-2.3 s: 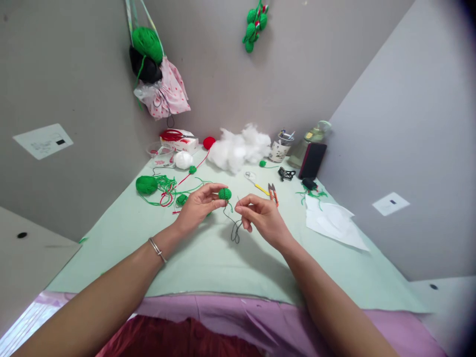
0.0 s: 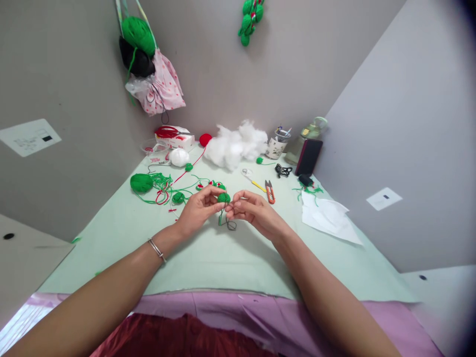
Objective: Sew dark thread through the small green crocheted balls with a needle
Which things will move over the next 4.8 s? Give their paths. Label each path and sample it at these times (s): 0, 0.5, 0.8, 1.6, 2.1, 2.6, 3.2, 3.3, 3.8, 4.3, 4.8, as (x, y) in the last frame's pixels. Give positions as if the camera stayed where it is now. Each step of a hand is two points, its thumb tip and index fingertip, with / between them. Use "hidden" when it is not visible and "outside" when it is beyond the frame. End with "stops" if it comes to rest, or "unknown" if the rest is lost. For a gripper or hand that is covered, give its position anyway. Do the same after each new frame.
small green crocheted ball: (224, 199) (227, 205) (227, 206) (226, 210) (225, 211) (226, 209) (224, 205) (223, 203) (221, 195) stops
needle with dark thread: (229, 217) (232, 212) (232, 213) (263, 209) (257, 197) (251, 204) (237, 222) (235, 221) (239, 222) (236, 225) (235, 226)
left hand: (227, 204)/(226, 195) (230, 213)/(232, 203) (229, 213)/(231, 203) (229, 215)/(230, 207) (226, 217)/(230, 209) (229, 215)/(232, 207) (227, 205)/(229, 202) (226, 204)/(228, 201) (222, 196)/(223, 190) stops
right hand: (235, 204)/(236, 204) (233, 204)/(233, 207) (233, 204)/(234, 208) (284, 173)/(284, 176) (276, 174)/(276, 184) (258, 184)/(250, 186) (235, 204)/(230, 215) (235, 204)/(229, 214) (244, 196)/(237, 197) (230, 204)/(232, 209) (227, 206)/(228, 212)

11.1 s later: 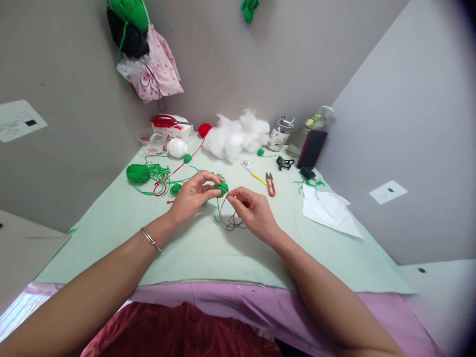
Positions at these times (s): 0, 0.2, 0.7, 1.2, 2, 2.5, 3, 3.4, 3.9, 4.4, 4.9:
small green crocheted ball: (222, 188) (222, 189) (223, 189) (223, 189) (223, 188) (223, 192) (226, 201) (222, 195) (219, 191) (221, 197) (222, 194)
needle with dark thread: (231, 218) (231, 218) (230, 218) (230, 218) (230, 218) (232, 218) (235, 213) (289, 187) (235, 203) (261, 185) (237, 208)
left hand: (222, 192)/(219, 186) (222, 192)/(219, 187) (223, 193)/(218, 188) (225, 195)/(218, 190) (224, 194)/(217, 189) (226, 197)/(220, 187) (231, 206)/(228, 199) (224, 197)/(223, 192) (222, 192)/(222, 187) (223, 197)/(226, 194) (224, 200)/(228, 190)
right hand: (230, 199)/(228, 202) (230, 199)/(227, 202) (230, 199)/(227, 202) (229, 197)/(228, 202) (229, 198)/(227, 201) (228, 199)/(232, 195) (244, 182)/(246, 185) (358, 151)/(353, 149) (241, 186)/(243, 189) (286, 166)/(287, 168) (235, 197)/(235, 201)

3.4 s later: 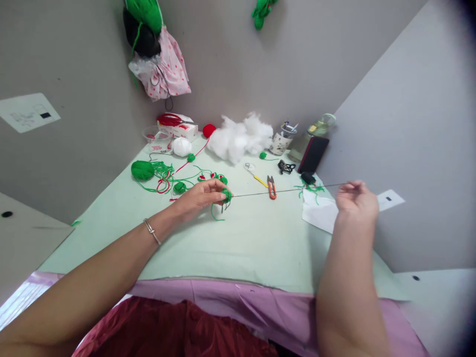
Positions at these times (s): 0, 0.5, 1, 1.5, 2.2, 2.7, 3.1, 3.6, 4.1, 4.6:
small green crocheted ball: (226, 195) (223, 191) (225, 197) (226, 194) (227, 198) (227, 197) (226, 196) (225, 201) (212, 185) (185, 159)
needle with dark thread: (290, 190) (238, 204) (264, 187) (240, 209) (240, 211) (238, 210) (236, 210) (244, 196) (254, 181) (247, 189)
left hand: (228, 197)/(227, 192) (226, 193)/(226, 187) (227, 197)/(229, 194) (228, 200)/(232, 190) (229, 205)/(229, 193) (229, 205)/(228, 193) (230, 204)/(225, 192) (233, 208)/(228, 199) (216, 189)/(213, 182) (193, 164)/(183, 157)
right hand: (359, 159)/(354, 157) (245, 188)/(246, 190) (289, 169)/(290, 172) (238, 197)/(238, 201) (235, 199)/(236, 205) (234, 197)/(235, 204) (238, 199)/(235, 201) (231, 198)/(229, 202) (355, 149)/(344, 163) unknown

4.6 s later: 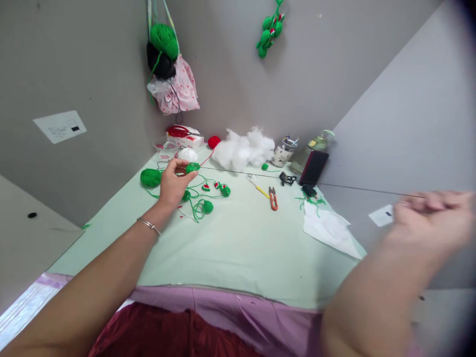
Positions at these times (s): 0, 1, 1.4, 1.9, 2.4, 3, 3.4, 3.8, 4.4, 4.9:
small green crocheted ball: (193, 169) (230, 200) (227, 197) (222, 189) (220, 187) (221, 189) (222, 189) (223, 192) (226, 196) (226, 200)
needle with dark thread: (250, 200) (236, 214) (236, 215) (226, 211) (228, 214) (231, 214) (231, 215) (231, 215) (231, 216) (235, 212)
left hand: (200, 173)/(190, 167) (233, 207)/(236, 195) (232, 206)/(228, 193) (226, 194)/(222, 184) (225, 191)/(220, 182) (225, 192)/(219, 184) (225, 191)/(219, 185) (227, 193)/(220, 189) (231, 203)/(225, 195) (230, 207)/(229, 198)

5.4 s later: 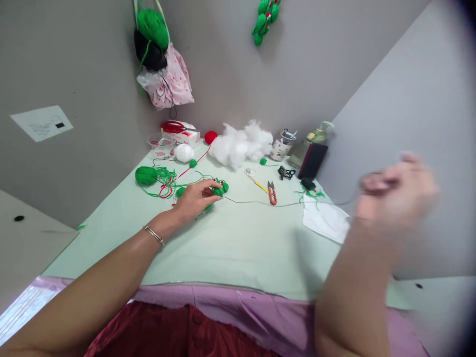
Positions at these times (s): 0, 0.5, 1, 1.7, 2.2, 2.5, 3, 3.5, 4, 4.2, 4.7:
small green crocheted ball: (218, 191) (220, 190) (228, 201) (222, 189) stops
needle with dark thread: (235, 203) (238, 200) (240, 209) (246, 203) (245, 214) (239, 214) (232, 217) (229, 216) stops
left hand: (221, 198)/(223, 191) (226, 197)/(226, 189) (232, 207)/(234, 199) (218, 184)/(224, 182) (218, 186)/(228, 183) (222, 189)/(226, 183) (223, 187)/(222, 184) stops

